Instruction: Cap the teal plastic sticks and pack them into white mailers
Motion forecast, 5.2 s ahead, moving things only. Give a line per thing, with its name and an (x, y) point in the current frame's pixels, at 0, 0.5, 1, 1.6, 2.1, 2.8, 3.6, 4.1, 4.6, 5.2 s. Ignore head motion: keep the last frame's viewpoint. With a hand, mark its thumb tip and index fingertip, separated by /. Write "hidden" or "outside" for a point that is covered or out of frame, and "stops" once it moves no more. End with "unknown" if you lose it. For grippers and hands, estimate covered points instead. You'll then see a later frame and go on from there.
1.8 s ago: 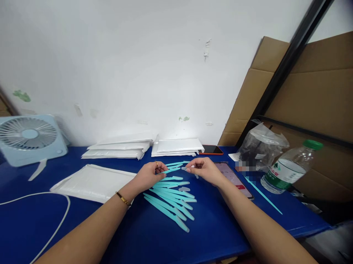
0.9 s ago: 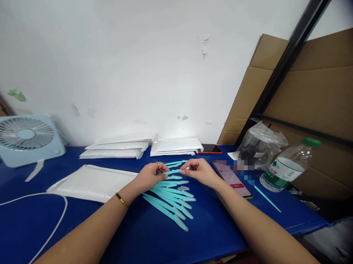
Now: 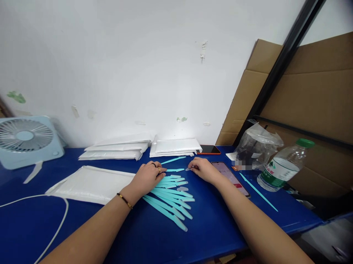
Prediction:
bunch of teal plastic sticks: (169, 197) (169, 197) (169, 197) (169, 197) (171, 195) (176, 189) (158, 169) (155, 176) (162, 177) (164, 177)
small clear plastic cap: (183, 188) (183, 188) (183, 188) (183, 188) (183, 188) (183, 188) (183, 188) (180, 188) (185, 159) (188, 158)
left hand: (165, 173)/(167, 170) (166, 174)/(169, 172) (161, 173)/(169, 173) (169, 175)/(168, 168) (165, 193)/(167, 167) (172, 193)/(172, 187) (170, 169)/(168, 166) (168, 168)/(172, 166) (175, 175)/(176, 172) (178, 177)/(176, 175)
right hand: (193, 169)/(189, 170) (189, 168)/(185, 170) (188, 170)/(183, 172) (211, 162)/(204, 162) (186, 171)/(182, 169) (183, 193)/(176, 185) (156, 152)/(156, 155) (181, 193)/(177, 191) (189, 156)/(188, 157) (194, 156)/(194, 159)

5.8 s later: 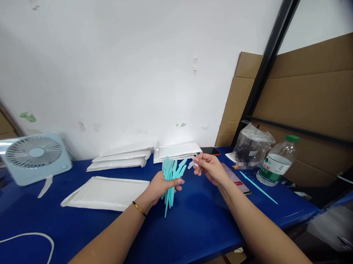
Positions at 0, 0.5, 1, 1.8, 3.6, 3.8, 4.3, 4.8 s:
bunch of teal plastic sticks: (170, 180) (170, 180) (170, 180) (180, 174) (193, 166) (196, 164) (187, 154) hidden
white padded mailer: (107, 194) (107, 194) (107, 194) (107, 194) (156, 192) (160, 189) (168, 197) (176, 193)
left hand: (183, 180)/(181, 178) (184, 180)/(182, 180) (183, 181)/(181, 181) (187, 192)/(186, 191) (153, 208)/(161, 177) (160, 205)/(166, 176) (190, 192)/(179, 166) (190, 182)/(181, 164)
right hand: (195, 159)/(195, 162) (193, 161)/(193, 164) (187, 166)/(188, 169) (169, 183)/(173, 178) (191, 157)/(189, 164) (193, 155)/(190, 163) (177, 160)/(172, 157) (182, 158)/(180, 158)

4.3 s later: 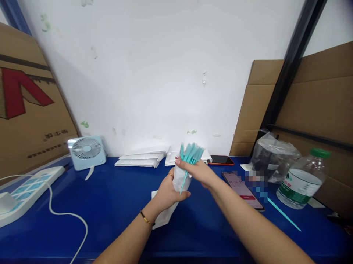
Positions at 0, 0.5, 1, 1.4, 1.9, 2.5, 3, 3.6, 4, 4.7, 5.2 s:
white padded mailer: (172, 194) (178, 192) (173, 183) (170, 184) (164, 172) (181, 179) (186, 185) (178, 236) (176, 224) (174, 214) (184, 162)
teal plastic stick: hidden (164, 218) outside outside outside (233, 243) hidden hidden hidden hidden hidden
left hand: (191, 192)/(184, 169) (191, 183)/(185, 167) (183, 173)/(181, 165) (177, 172)/(177, 162) (170, 164)/(171, 146) (190, 192)/(180, 155) (192, 207)/(194, 160) outside outside (172, 263)/(183, 253) (161, 208)/(157, 188)
right hand: (179, 162)/(177, 160) (181, 161)/(181, 161) outside outside unknown

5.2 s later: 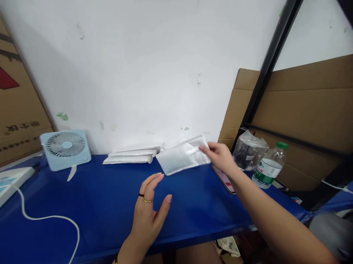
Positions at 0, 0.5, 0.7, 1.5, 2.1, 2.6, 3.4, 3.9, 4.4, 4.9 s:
white padded mailer: (183, 155) (180, 148) (184, 148) stops
white padded mailer: (134, 150) (134, 150) (135, 146) (166, 188) (171, 168) (155, 167) (174, 137) (126, 179) (121, 182) (121, 182)
bunch of teal plastic sticks: hidden hidden hidden hidden hidden (195, 180) (186, 186) stops
teal plastic stick: hidden hidden hidden hidden hidden hidden hidden (170, 169) (181, 174) (182, 169)
left hand: (167, 198)/(163, 179) (158, 202)/(158, 188) (158, 203)/(157, 189) (147, 174)/(159, 171) (179, 161)/(159, 149) (156, 159)/(144, 155) (181, 136)/(168, 118) (148, 182)/(148, 157) (171, 175)/(170, 177) (177, 169)/(176, 172)
right hand: (201, 150)/(204, 156) (191, 143)/(193, 142) (163, 149)/(162, 141) (195, 189)/(186, 183) (193, 177)/(193, 173) (207, 164)/(204, 167) (196, 166)/(191, 171) (196, 165)/(195, 166) (193, 177)/(190, 174) (187, 170)/(187, 172)

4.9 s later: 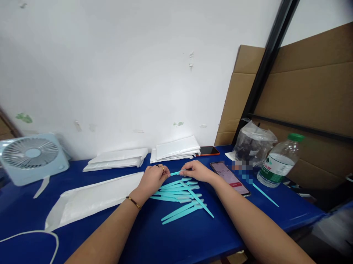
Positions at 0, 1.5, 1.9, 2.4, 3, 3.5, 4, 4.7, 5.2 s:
teal plastic stick: (174, 174) (168, 168) (168, 168) (168, 168) hidden hidden hidden hidden hidden
left hand: (169, 174)/(168, 176) (165, 179)/(165, 180) (176, 174)/(175, 181) (165, 176)/(169, 175) (168, 178)/(169, 181) (174, 188)/(171, 190) (169, 178)/(167, 181) (164, 180)/(161, 182) (168, 185)/(164, 187)
right hand: (181, 174)/(182, 176) (183, 180)/(186, 181) (184, 161)/(186, 163) (194, 184)/(195, 182) (189, 177)/(190, 177) (190, 188)/(190, 186) (190, 176)/(191, 175) (191, 176)/(193, 174) (187, 184)/(189, 182)

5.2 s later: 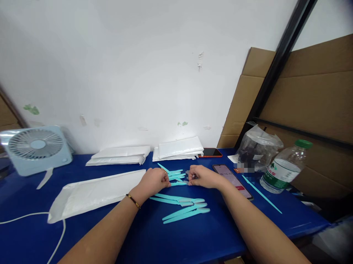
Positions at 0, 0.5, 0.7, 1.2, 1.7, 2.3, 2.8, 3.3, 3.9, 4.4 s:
bunch of teal plastic sticks: (178, 192) (178, 192) (178, 192) (178, 192) (178, 192) (178, 192) (178, 192) (178, 192) (175, 182) hidden
teal plastic stick: (186, 216) (186, 216) (186, 216) (186, 216) (186, 216) (186, 216) (186, 216) (188, 196) (178, 191) hidden
left hand: (170, 184)/(166, 185) (176, 192)/(170, 191) (172, 183)/(169, 180) (173, 187)/(169, 188) (173, 193)/(169, 194) (182, 205)/(178, 204) (172, 186)/(170, 190) (184, 200)/(179, 201) (176, 184)/(173, 170) unknown
right hand: (189, 184)/(191, 182) (188, 195)/(188, 191) (191, 181)/(193, 179) (197, 193)/(199, 189) (191, 202)/(192, 196) (200, 203)/(199, 195) (196, 185)/(197, 184) (198, 191)/(195, 188) (199, 166)/(197, 167) (197, 169)/(196, 166)

